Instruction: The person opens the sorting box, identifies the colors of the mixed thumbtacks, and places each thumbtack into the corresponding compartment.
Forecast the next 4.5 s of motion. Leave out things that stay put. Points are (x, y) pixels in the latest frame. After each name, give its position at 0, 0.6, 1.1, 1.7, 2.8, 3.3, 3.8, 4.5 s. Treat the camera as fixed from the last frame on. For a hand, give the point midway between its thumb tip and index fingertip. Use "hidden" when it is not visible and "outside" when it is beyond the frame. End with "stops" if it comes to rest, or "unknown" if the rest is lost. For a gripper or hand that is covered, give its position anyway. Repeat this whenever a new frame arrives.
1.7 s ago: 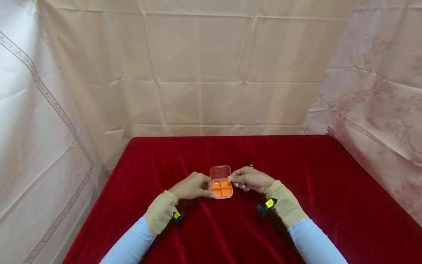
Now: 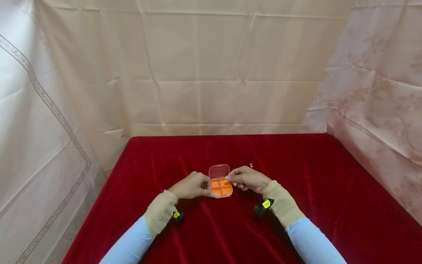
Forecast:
pink thumbtack: (252, 167) (252, 167) (252, 167) (250, 166) (246, 167) (245, 167) (244, 168) (241, 170)
right hand: (228, 180) (227, 181) (249, 165) (251, 166) (247, 168) (245, 168) (245, 169) (242, 172)

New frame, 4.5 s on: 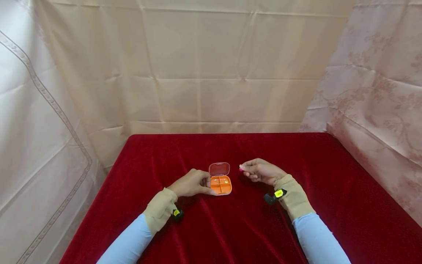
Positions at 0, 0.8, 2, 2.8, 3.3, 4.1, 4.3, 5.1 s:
pink thumbtack: (241, 169) (238, 172) (234, 177) (232, 178) (230, 180) (228, 181) (227, 182) (225, 184)
right hand: (242, 170) (239, 173) (235, 178) (233, 180) (232, 181) (229, 183) stops

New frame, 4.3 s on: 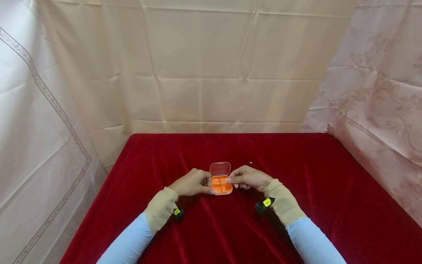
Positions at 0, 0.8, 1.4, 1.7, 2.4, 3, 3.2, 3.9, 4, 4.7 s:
right hand: (230, 183) (227, 184) (227, 185) (233, 173) (253, 160) (254, 161) (255, 161) (249, 166) stops

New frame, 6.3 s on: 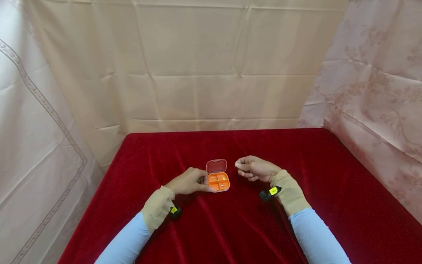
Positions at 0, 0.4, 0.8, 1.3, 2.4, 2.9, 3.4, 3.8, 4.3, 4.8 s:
black thumbtack: (237, 166) (235, 168) (233, 171) (230, 173) (223, 177) (220, 180) (217, 182) (216, 184) stops
right hand: (237, 168) (236, 169) (234, 171) (231, 174) (224, 178) (221, 181) (218, 183) (219, 183) (224, 168) (224, 161)

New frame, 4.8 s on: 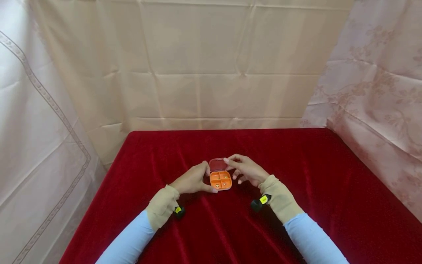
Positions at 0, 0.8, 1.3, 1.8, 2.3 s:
right hand: (226, 160) (228, 175) (226, 181) (225, 182) unknown

